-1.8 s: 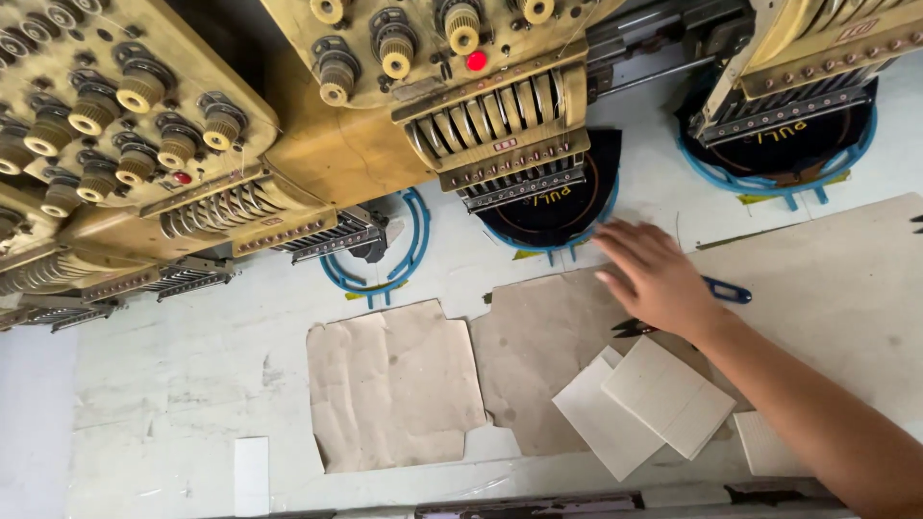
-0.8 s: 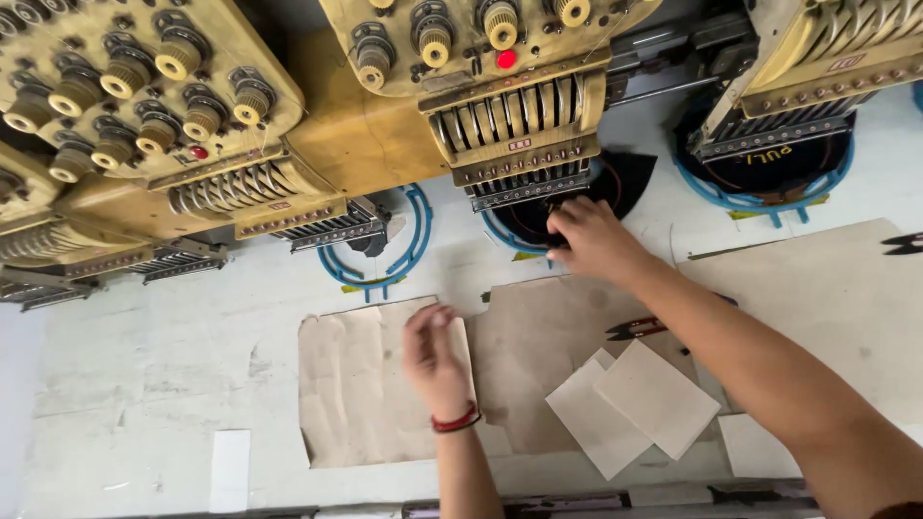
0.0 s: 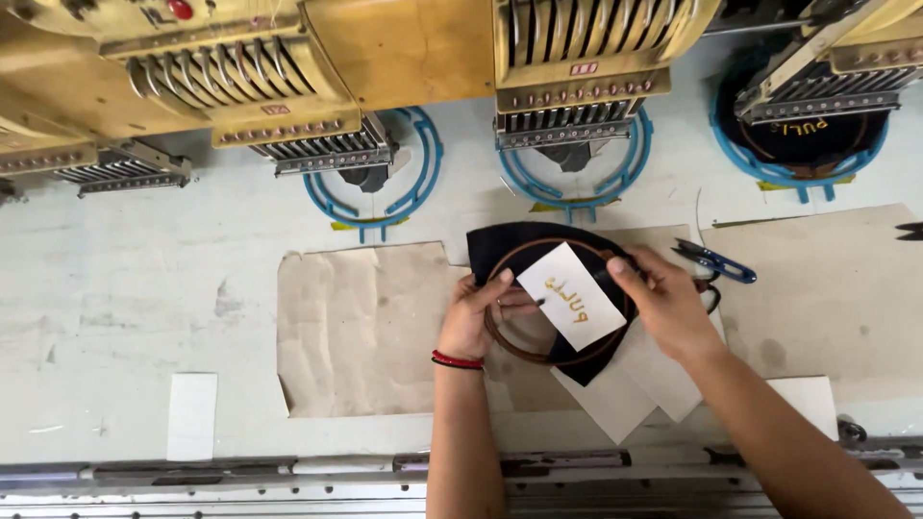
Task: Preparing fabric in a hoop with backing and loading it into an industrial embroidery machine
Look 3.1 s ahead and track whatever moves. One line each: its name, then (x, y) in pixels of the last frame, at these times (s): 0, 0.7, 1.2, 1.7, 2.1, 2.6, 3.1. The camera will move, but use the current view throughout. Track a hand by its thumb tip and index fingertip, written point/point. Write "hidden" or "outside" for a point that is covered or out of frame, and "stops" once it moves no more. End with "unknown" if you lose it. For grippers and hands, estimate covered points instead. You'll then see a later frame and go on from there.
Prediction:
brown hoop with dark embroidered fabric and white backing: (557, 298) (538, 293) (527, 314) (527, 321) stops
blue-handled thread snips: (715, 262) (708, 258) (655, 311) (615, 311) (577, 311) (566, 311) (564, 310)
left hand: (509, 276)/(509, 283) (495, 269)/(491, 281) (466, 302)/(488, 291) unknown
right hand: (606, 260)/(614, 251) (691, 263)/(699, 229) (677, 295)/(661, 271) (644, 328)/(640, 301) (568, 310)/(558, 297) (561, 304)/(553, 296) (558, 302)/(550, 296)

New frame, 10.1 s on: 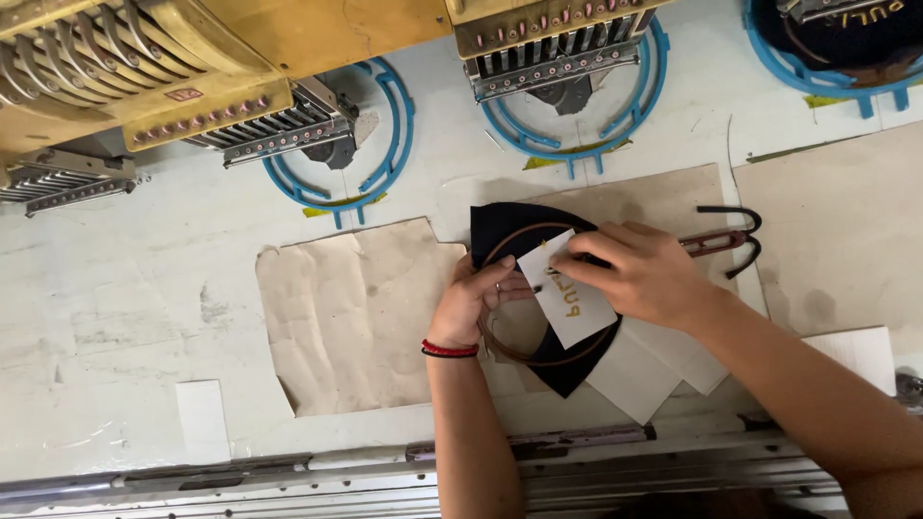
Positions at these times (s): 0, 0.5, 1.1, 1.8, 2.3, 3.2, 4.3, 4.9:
blue-handled thread snips: (580, 264) (590, 262) (580, 272) (585, 283) (576, 288) (596, 280) (588, 287) (590, 286)
left hand: (517, 256)/(514, 255) (517, 260)/(515, 256) (520, 262)/(515, 256) (521, 269)/(523, 258) (523, 270)/(527, 257) (520, 271)/(523, 260) (520, 280)/(523, 260) (524, 281)/(528, 256)
right hand: (579, 254)/(567, 265) (585, 258)/(572, 260) (572, 271)/(555, 267) (571, 284)/(573, 281) (566, 295)/(564, 284) (594, 285)/(585, 275) (579, 288)/(573, 281) (585, 283)/(576, 278)

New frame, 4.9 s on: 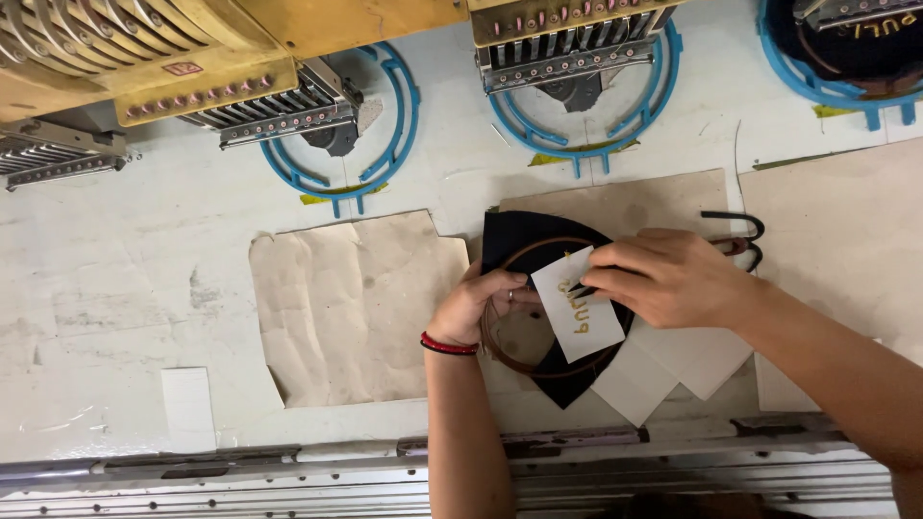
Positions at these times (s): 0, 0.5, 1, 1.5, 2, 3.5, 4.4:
brown hoop with dark embroidered fabric and white backing: (554, 306) (555, 307) (555, 308) (554, 305) (542, 289) stops
blue-handled thread snips: (598, 285) (600, 292) (597, 293) (599, 289) (622, 272) (614, 287) (608, 277)
left hand: (529, 277)/(533, 252) (532, 276)/(537, 249) (529, 279)/(538, 241) (530, 278)/(539, 250) (494, 275)/(531, 254) (486, 272)/(525, 248) (484, 272)/(527, 235)
right hand: (593, 282)/(585, 276) (595, 296)/(587, 286) (585, 297)/(587, 286) (590, 293)/(592, 281) (613, 280)/(609, 265) (605, 291)/(603, 278) (603, 278)/(600, 266)

